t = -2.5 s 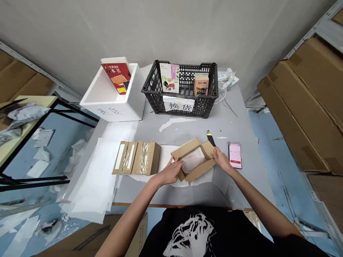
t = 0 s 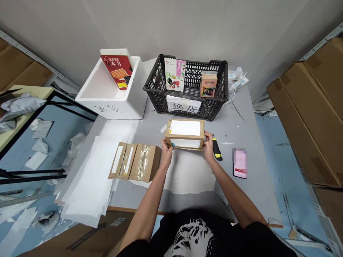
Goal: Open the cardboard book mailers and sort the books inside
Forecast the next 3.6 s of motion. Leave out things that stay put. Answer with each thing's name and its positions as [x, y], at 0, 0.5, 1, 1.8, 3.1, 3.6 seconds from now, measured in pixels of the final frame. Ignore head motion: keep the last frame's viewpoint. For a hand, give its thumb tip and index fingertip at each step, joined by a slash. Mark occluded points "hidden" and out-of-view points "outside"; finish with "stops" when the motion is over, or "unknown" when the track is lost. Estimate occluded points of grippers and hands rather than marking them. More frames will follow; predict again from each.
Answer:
small cardboard mailer box with white labels: [185, 134] [188, 130] [198, 154] [201, 174] [211, 176] [206, 173]
black and yellow utility knife: [217, 148] [217, 148] [217, 148] [217, 148] [217, 146] [209, 165]
left hand: [172, 150]/[169, 141] [173, 141]/[170, 132] [183, 151]/[179, 148] [189, 172]/[187, 164] [199, 169]/[196, 164] [199, 167]/[197, 165]
right hand: [204, 145]/[202, 134] [217, 129]/[207, 122] [212, 151]/[211, 147] [214, 185]/[217, 174] [220, 151]/[218, 145] [219, 177]/[208, 164]

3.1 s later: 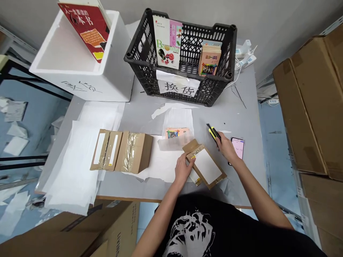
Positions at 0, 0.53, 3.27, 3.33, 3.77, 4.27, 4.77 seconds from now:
black and yellow utility knife: [215, 135] [204, 158] [209, 171] [210, 171] [223, 189] [233, 199] [257, 203]
right hand: [217, 140]/[215, 134] [214, 168]/[203, 154] [213, 179]/[204, 165] [213, 179]/[204, 165] [233, 202]/[218, 183] [245, 214]/[226, 191] [258, 209]/[253, 191]

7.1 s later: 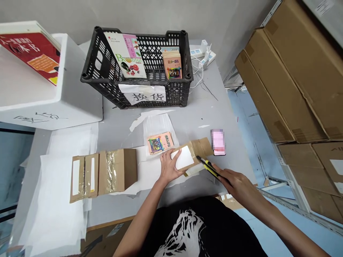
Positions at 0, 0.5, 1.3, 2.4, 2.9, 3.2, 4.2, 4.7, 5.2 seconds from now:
small cardboard mailer box with white labels: [189, 158] [193, 161] [188, 165] [187, 168] [192, 167] [191, 166] [190, 167] [182, 169] [177, 170]
black and yellow utility knife: [212, 171] [220, 175] [198, 128] [200, 133] stops
left hand: [186, 168]/[181, 150] [189, 171]/[188, 154] [188, 167]/[185, 155] [174, 162]/[173, 159] [176, 170]/[178, 165] [176, 173]/[177, 166] [173, 175]/[173, 159] [187, 161]/[182, 160] [183, 166]/[181, 167]
right hand: [219, 177]/[210, 164] [231, 183]/[220, 171] [196, 135]/[196, 128] [188, 164]/[201, 150] [195, 165]/[199, 147] [191, 160]/[198, 146] [191, 157]/[195, 148] [192, 160]/[192, 158] [200, 146]/[202, 139]

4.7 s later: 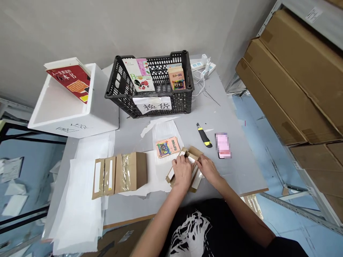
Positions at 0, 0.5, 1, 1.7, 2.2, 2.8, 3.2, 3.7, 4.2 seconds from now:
small cardboard mailer box with white labels: [188, 170] [184, 171] [183, 173] [184, 176] [184, 176] [184, 175] [183, 174] [185, 175] [185, 176]
black and yellow utility knife: [204, 136] [204, 136] [209, 141] [205, 157] [209, 160] [209, 162] [210, 165] [210, 161] [213, 164]
left hand: [192, 162]/[188, 161] [189, 167]/[187, 168] [185, 171]/[183, 173] [185, 172]/[183, 176] [187, 172]/[186, 176] [187, 169]/[187, 173] [186, 168]/[186, 173] [190, 171]/[186, 177] [190, 172]/[187, 178]
right hand: [197, 161]/[197, 159] [205, 148]/[206, 142] [214, 144]/[209, 140] [209, 157]/[202, 155] [215, 163]/[207, 159] [215, 165]/[207, 161] [216, 167]/[210, 161] [213, 161]/[206, 160] [214, 163]/[207, 163]

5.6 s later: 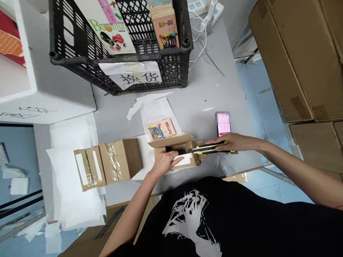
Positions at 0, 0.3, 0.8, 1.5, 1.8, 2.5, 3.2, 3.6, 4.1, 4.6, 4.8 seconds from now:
small cardboard mailer box with white labels: [176, 153] [174, 150] [176, 154] [176, 147] [178, 152] [181, 157] [174, 168] [167, 166] [170, 166] stops
black and yellow utility knife: [210, 148] [207, 146] [211, 156] [225, 141] [202, 133] [197, 149] [197, 149] [197, 149] [201, 131] [191, 158] [188, 156]
left hand: [182, 157]/[176, 161] [177, 150]/[172, 158] [177, 151]/[172, 161] [177, 145]/[174, 152] [188, 159]/[179, 157] [188, 170]/[180, 165] [166, 165]/[160, 153] [159, 162]/[165, 147] [167, 160]/[170, 151] stops
right hand: [216, 150]/[206, 143] [213, 149]/[205, 142] [218, 160]/[210, 152] [229, 147]/[226, 141] [205, 137]/[206, 136] [187, 146]/[190, 149] [186, 173]/[184, 167] [175, 190]/[173, 191] [202, 138]/[205, 133] [199, 158]/[190, 151] [194, 159]/[186, 153]

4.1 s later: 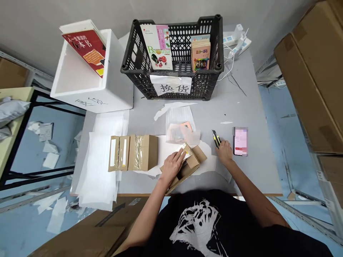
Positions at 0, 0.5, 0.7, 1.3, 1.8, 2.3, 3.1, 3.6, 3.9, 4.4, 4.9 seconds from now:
small cardboard mailer box with white labels: [184, 166] [183, 167] [184, 167] [183, 171] [184, 172] [187, 170] [189, 179] [189, 176] [196, 158] [185, 149] [193, 160]
black and yellow utility knife: [217, 141] [209, 159] [205, 158] [209, 158] [219, 143] [220, 149] stops
left hand: [182, 160]/[186, 153] [182, 160]/[186, 153] [183, 160]/[187, 153] [181, 162]/[188, 156] [183, 164]/[185, 154] [184, 165]/[190, 155] [191, 162]/[187, 164] [188, 157]/[184, 157] [176, 159]/[159, 147] [171, 148]/[144, 141] [177, 177]/[186, 167]
right hand: [217, 148]/[220, 143] [214, 163]/[206, 155] [208, 164]/[202, 157] [210, 165]/[203, 157] [223, 147]/[222, 140] [200, 163]/[199, 154] [193, 173]/[200, 158] [206, 161]/[200, 155] [222, 159]/[218, 162] [207, 173]/[201, 164] [223, 151]/[211, 154]

